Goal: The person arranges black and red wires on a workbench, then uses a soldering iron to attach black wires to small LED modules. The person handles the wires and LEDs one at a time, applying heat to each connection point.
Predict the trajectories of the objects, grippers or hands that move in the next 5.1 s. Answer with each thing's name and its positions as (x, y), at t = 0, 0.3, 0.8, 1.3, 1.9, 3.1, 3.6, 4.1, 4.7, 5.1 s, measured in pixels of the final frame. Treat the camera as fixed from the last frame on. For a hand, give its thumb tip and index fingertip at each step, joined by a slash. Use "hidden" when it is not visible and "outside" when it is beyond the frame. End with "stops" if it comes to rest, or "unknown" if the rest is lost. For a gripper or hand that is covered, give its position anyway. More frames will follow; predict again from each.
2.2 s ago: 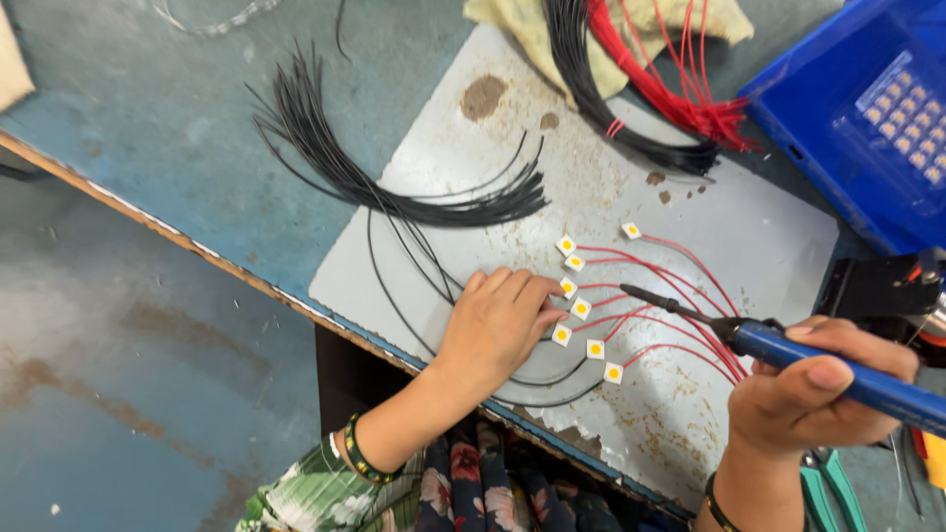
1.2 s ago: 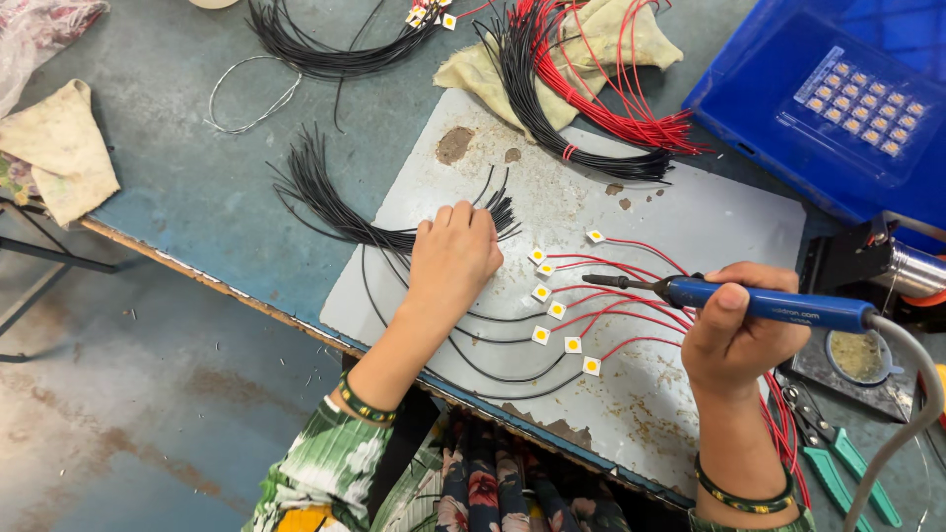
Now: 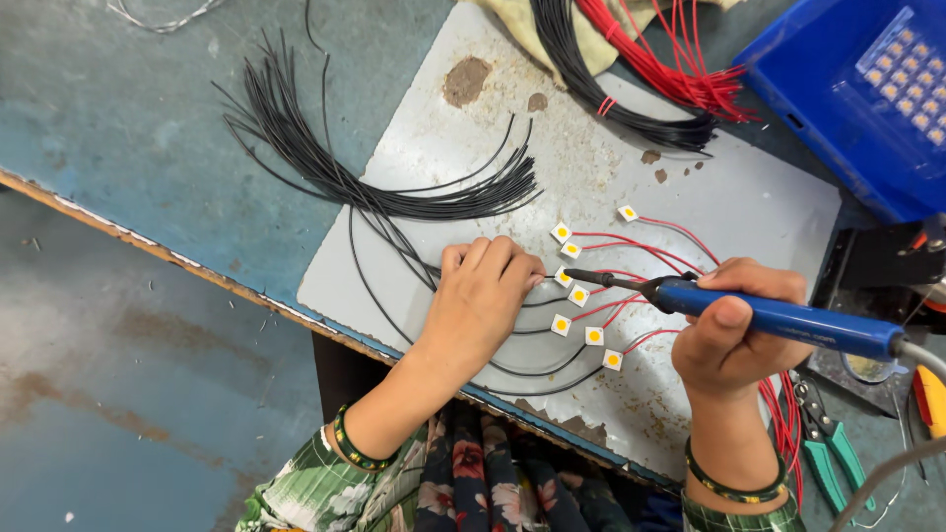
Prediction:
blue soldering iron: (717, 306) (709, 308) (707, 308) (704, 309) (706, 310) (697, 309) (699, 315) (694, 312) (728, 314) (744, 307)
right hand: (728, 311)/(736, 278) (710, 313)/(724, 281) (706, 316)/(724, 280) (706, 319)/(725, 282) (707, 317)/(725, 281) (692, 310)/(705, 285) (694, 323)/(716, 290) (689, 316)/(712, 287) (738, 321)/(739, 293) (766, 306)/(763, 280)

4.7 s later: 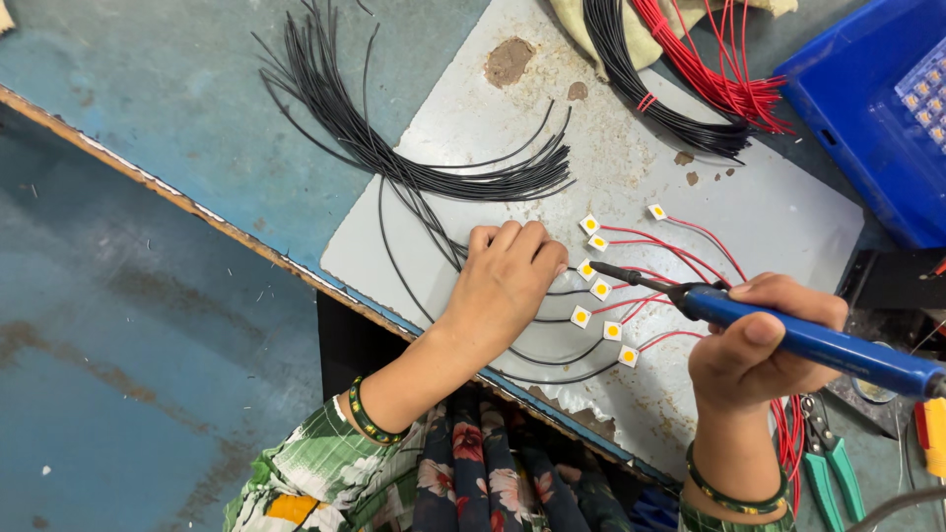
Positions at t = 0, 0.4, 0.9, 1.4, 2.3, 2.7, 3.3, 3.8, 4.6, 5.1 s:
blue soldering iron: (746, 318) (764, 311) (824, 304) (852, 325) (858, 339) (856, 308) (791, 263) (769, 263) (749, 266) (747, 268)
single black wire: (445, 245) (443, 243) (438, 236) (484, 262) hidden hidden hidden hidden hidden hidden
left hand: (559, 272)/(557, 264) (559, 272)/(556, 263) (563, 282)/(561, 275) (535, 172)/(528, 159) (563, 245)/(557, 240) (561, 250)/(562, 241) (572, 252)/(570, 243) stops
right hand: (758, 325)/(758, 297) (789, 311)/(784, 286) (869, 326)/(847, 296) (898, 354)/(867, 313) (917, 370)/(874, 328) outside/(902, 293) (849, 256)/(812, 245) (814, 259)/(805, 238) (760, 259)/(753, 241) (757, 265)/(757, 244)

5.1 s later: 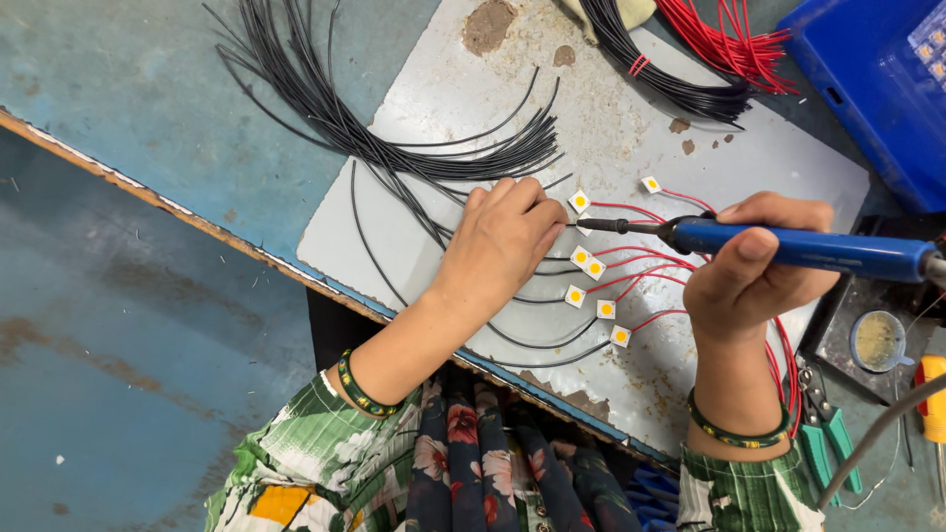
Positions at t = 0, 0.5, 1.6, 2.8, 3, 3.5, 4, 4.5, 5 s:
blue soldering iron: (743, 241) (739, 244) (720, 250) (825, 226) (836, 226) (778, 226) (739, 181) (718, 184) (712, 185)
left hand: (561, 232)/(557, 223) (563, 233)/(560, 222) (558, 232)/(556, 225) (557, 219)/(557, 193) (553, 190)/(547, 171) (549, 210)/(548, 201) (545, 203)/(547, 198) stops
right hand: (754, 238)/(755, 214) (746, 239)/(757, 215) (717, 233)/(728, 226) (840, 223)/(812, 201) (854, 222)/(815, 203) (807, 217)/(761, 210) (745, 160)/(724, 165) (721, 163)/(708, 164) (713, 161)/(701, 169)

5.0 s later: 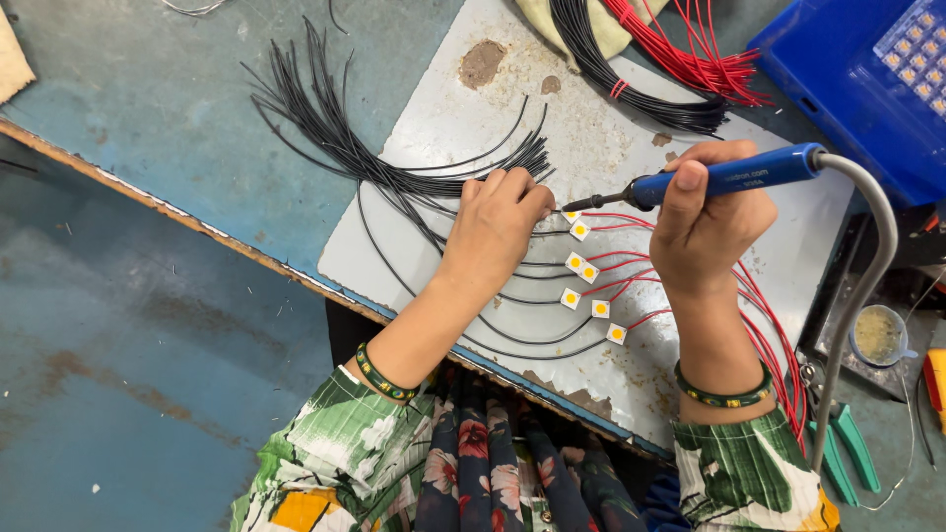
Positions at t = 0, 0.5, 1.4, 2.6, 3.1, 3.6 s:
bunch of LED modules with red and black wires: (588, 272) (588, 272) (588, 272) (588, 272) (586, 293) (587, 292)
left hand: (540, 212)/(547, 209) (537, 211)/(547, 207) (536, 211)/(543, 206) (536, 214)/(543, 207) (562, 331)/(562, 272) (498, 348)/(509, 274)

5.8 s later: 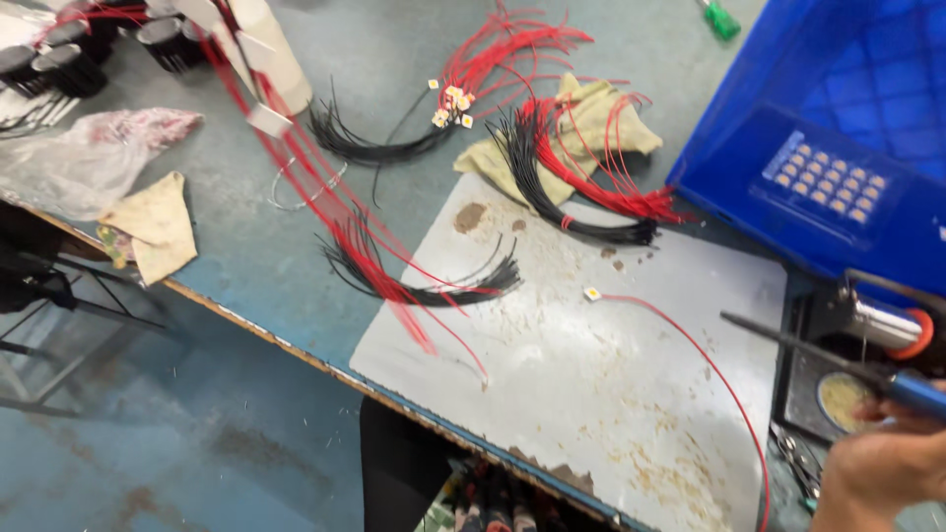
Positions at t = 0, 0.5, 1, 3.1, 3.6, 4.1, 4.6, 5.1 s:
blue soldering iron: (902, 384) (845, 385) (820, 387) hidden hidden (776, 311) (861, 337) (825, 321)
right hand: outside/(895, 406) (909, 391)/(862, 381) (890, 379)/(861, 376) unknown

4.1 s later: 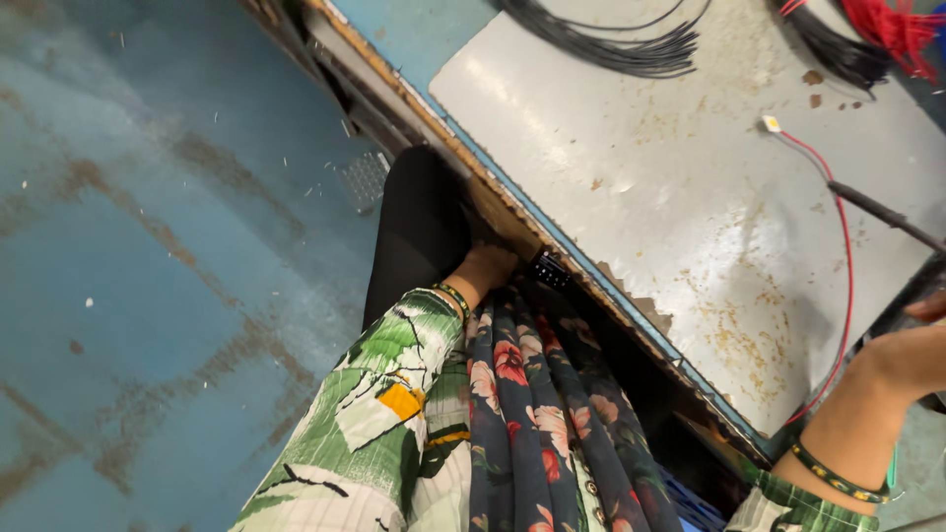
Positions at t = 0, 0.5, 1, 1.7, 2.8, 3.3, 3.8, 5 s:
blue soldering iron: (909, 229) outside (937, 258) outside outside outside outside outside
left hand: (530, 283)/(521, 267) (548, 270)/(553, 247) (525, 252)/(518, 231) (552, 356)/(564, 354) (661, 146)/(683, 117) (653, 4)/outside outside (668, 197)/(668, 185)
right hand: outside/(933, 310) outside outside/(928, 325) outside outside outside outside outside

